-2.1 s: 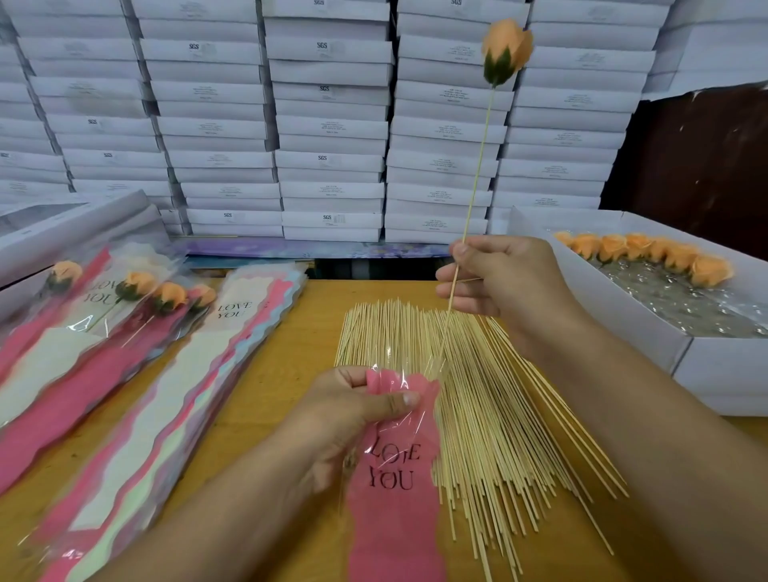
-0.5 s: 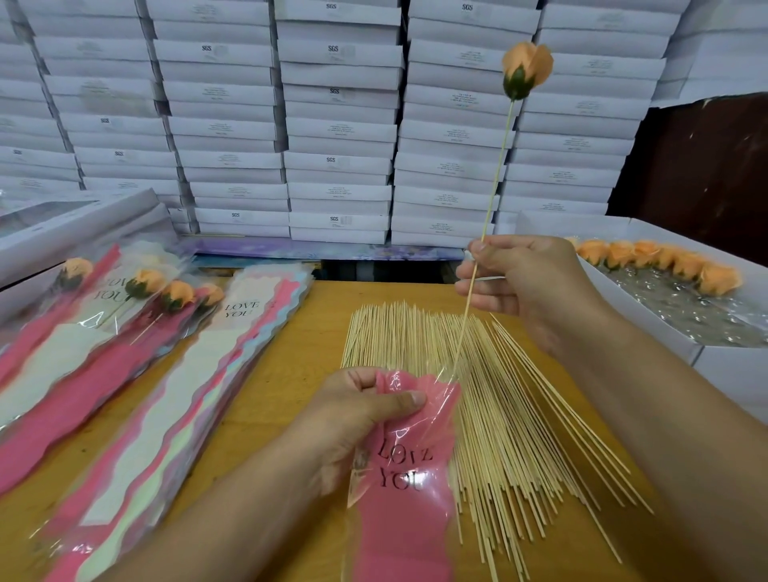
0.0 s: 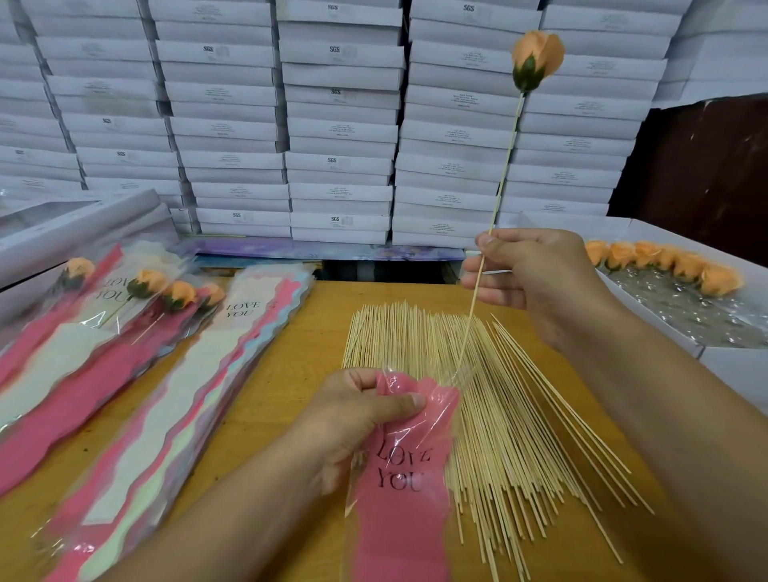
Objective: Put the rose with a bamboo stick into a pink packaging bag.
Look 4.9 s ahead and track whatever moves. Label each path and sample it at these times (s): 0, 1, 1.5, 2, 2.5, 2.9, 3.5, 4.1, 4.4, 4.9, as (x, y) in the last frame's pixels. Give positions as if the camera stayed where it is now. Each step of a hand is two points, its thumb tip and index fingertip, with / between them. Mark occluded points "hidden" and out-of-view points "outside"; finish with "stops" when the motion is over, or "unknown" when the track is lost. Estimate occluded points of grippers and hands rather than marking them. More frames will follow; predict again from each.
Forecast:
orange rose on a bamboo stick: (535, 61) (550, 51) (532, 27) (494, 60) (471, 93) (463, 130) (468, 158) (424, 221) (441, 222) (426, 267)
pink LOVE YOU packaging bag: (401, 512) (402, 511) (409, 516) (405, 519) (412, 518) (416, 514) (424, 528) (415, 524) (416, 532) (414, 525)
left hand: (426, 411)/(418, 396) (429, 411)/(421, 393) (441, 428)/(426, 407) (439, 424)/(422, 406) (438, 401)/(433, 401) (427, 381)/(430, 394) (446, 399)/(445, 409) (428, 382)/(434, 391) (436, 390)/(443, 398) (428, 376)/(436, 387)
right hand: (477, 238)/(475, 240) (485, 234)/(484, 233) (449, 220)/(448, 219) (430, 240)/(433, 240) (417, 266)/(420, 266) (409, 304)/(409, 308) (439, 253)/(437, 256) (402, 315)/(402, 323) (420, 270)/(421, 275) (404, 309)/(405, 318)

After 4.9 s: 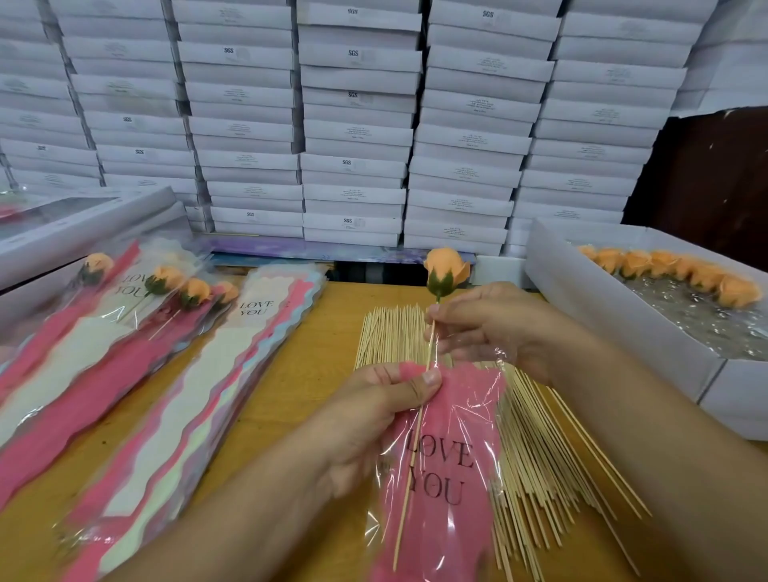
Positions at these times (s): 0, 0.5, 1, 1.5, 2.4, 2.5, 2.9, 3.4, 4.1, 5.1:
orange rose on a bamboo stick: (445, 271) (428, 295) (437, 311) (422, 336) (412, 362) (413, 367) (409, 376) (410, 398) (400, 388) (435, 355)
pink LOVE YOU packaging bag: (432, 528) (431, 524) (431, 528) (417, 518) (396, 513) (396, 513) (395, 510) (386, 524) (400, 506) (444, 477)
left hand: (446, 380)/(455, 391) (440, 371)/(450, 385) (445, 382)/(454, 395) (430, 375)/(439, 392) (416, 352)/(404, 361) (414, 354)/(415, 361) (411, 355)/(411, 350) (420, 365)/(408, 353) (402, 356)/(401, 346) (432, 376)/(437, 390)
right hand: (422, 312)/(423, 321) (411, 330)/(415, 346) (433, 288)/(422, 290) (424, 323)/(407, 311) (408, 308)/(397, 319) (411, 301)/(398, 315) (422, 283)/(404, 304) (415, 300)/(399, 325) (414, 346)/(415, 360) (429, 358)/(425, 360)

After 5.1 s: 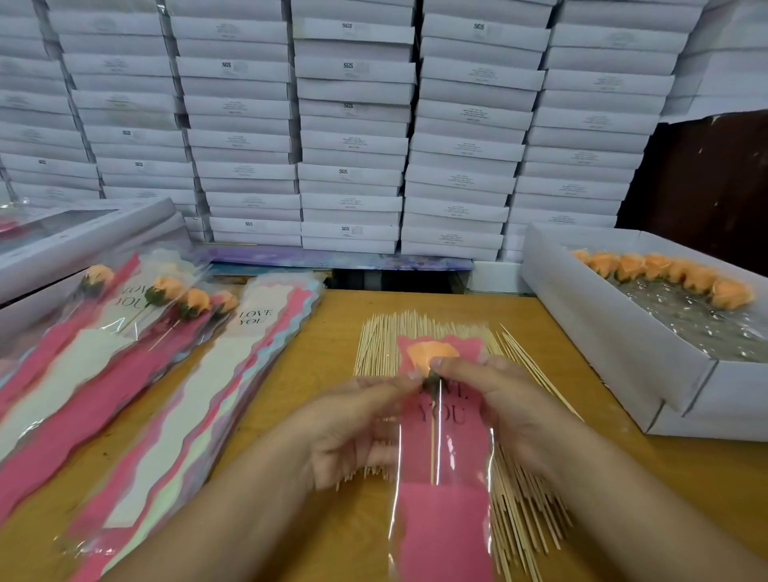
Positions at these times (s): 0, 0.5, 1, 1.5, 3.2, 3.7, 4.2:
orange rose on a bamboo stick: (432, 361) (444, 351) (435, 336) (444, 315) (219, 221) (201, 243) (185, 264)
pink LOVE YOU packaging bag: (443, 482) (457, 467) (450, 451) (447, 434) (125, 328) (116, 334) (108, 339)
left hand: (429, 382)/(434, 396) (451, 450)/(446, 448) (448, 440)/(437, 429) (462, 456)/(463, 441) (152, 323)/(139, 307) unknown
right hand: (426, 365)/(422, 366) (440, 352)/(434, 363) (438, 357)/(426, 364) (429, 373)/(424, 366) (493, 356)/(463, 374) (493, 360)/(466, 375) (491, 362)/(464, 378)

